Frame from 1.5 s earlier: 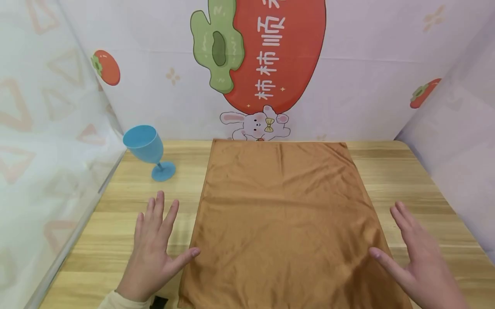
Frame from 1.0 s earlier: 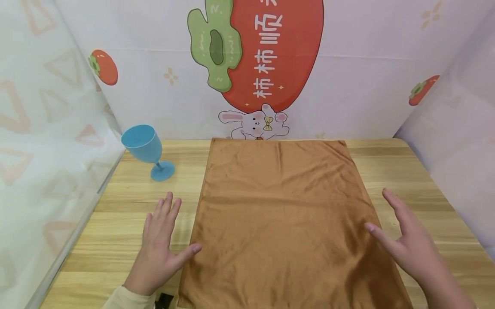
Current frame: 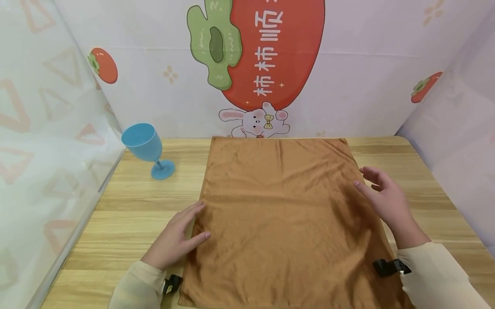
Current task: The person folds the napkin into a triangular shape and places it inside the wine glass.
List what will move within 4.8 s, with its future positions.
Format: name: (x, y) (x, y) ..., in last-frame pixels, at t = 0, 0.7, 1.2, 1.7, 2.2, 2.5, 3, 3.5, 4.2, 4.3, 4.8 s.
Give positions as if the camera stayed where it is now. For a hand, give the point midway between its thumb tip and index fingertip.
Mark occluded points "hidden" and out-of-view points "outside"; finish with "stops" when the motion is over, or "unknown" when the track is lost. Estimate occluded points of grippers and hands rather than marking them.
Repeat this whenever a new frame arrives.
brown satin napkin: (285, 216) (285, 216) (285, 216) (285, 216) (285, 216) (285, 216) (284, 213) (284, 213) (285, 214) (284, 214) (275, 219)
right hand: (361, 175) (353, 161) (352, 153) (347, 144) (345, 139) (341, 142) (342, 139) (342, 138) (329, 145) (325, 147) (296, 166)

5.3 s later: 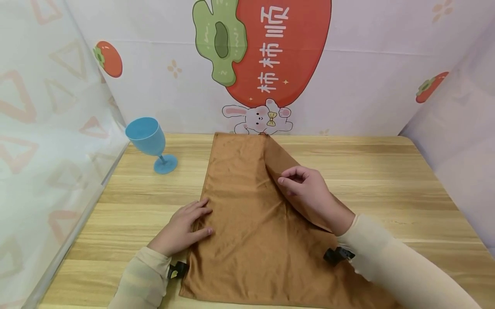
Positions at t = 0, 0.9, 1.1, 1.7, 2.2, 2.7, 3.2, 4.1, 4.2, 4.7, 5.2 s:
brown satin napkin: (271, 221) (267, 227) (265, 229) (263, 230) (262, 230) (261, 231) (260, 231) (257, 234) stops
left hand: (212, 221) (211, 222) (210, 221) (207, 218) (198, 215) (197, 219) (196, 219) (191, 230) (191, 230) (197, 222) (212, 229)
right hand: (281, 180) (249, 218) (238, 227) (213, 248) (198, 270) (188, 288) (189, 296) (198, 303) (197, 304) (215, 283) (254, 265)

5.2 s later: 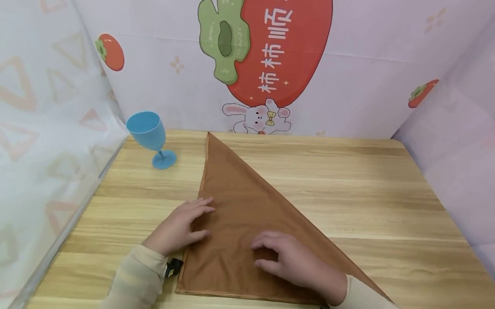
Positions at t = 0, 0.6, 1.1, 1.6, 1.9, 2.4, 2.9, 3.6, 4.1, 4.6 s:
brown satin napkin: (255, 230) (255, 230) (255, 230) (255, 230) (256, 232) (256, 231) (256, 231) (255, 230) (252, 222) (249, 215)
right hand: (253, 258) (300, 251) (341, 257) (371, 286) (385, 301) (390, 280) (384, 267) (338, 205) (306, 166) (279, 139)

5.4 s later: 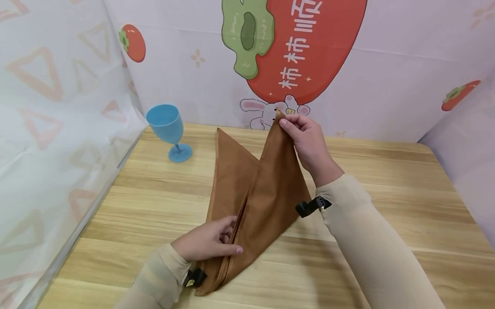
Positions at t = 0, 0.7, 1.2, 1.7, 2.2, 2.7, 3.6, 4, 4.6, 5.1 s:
brown satin napkin: (255, 204) (250, 202) (255, 211) (267, 216) (264, 218) (254, 216) (247, 223) (251, 221) (267, 212) (271, 200)
left hand: (242, 234) (234, 259) (227, 268) (239, 265) (241, 294) (225, 290) (218, 290) (198, 268) (189, 220) (200, 182)
right hand: (280, 120) (262, 115) (263, 127) (295, 135) (277, 127) (242, 123) (231, 147) (257, 144) (303, 152) (330, 166)

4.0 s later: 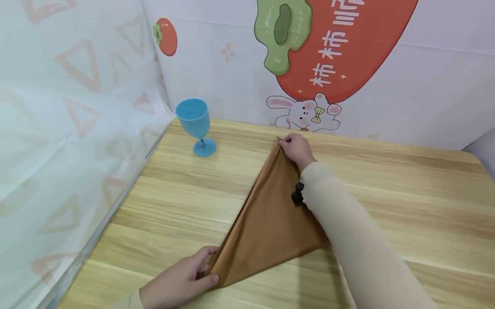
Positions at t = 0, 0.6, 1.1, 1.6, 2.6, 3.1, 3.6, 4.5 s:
brown satin napkin: (273, 221) (291, 215) (295, 202) (306, 203) stops
left hand: (220, 265) (212, 216) (223, 179) (242, 161) (250, 175) (271, 190) (282, 208) (296, 230)
right hand: (282, 143) (331, 154) (360, 171) (385, 185) (389, 190) (380, 193) (361, 205) (320, 234)

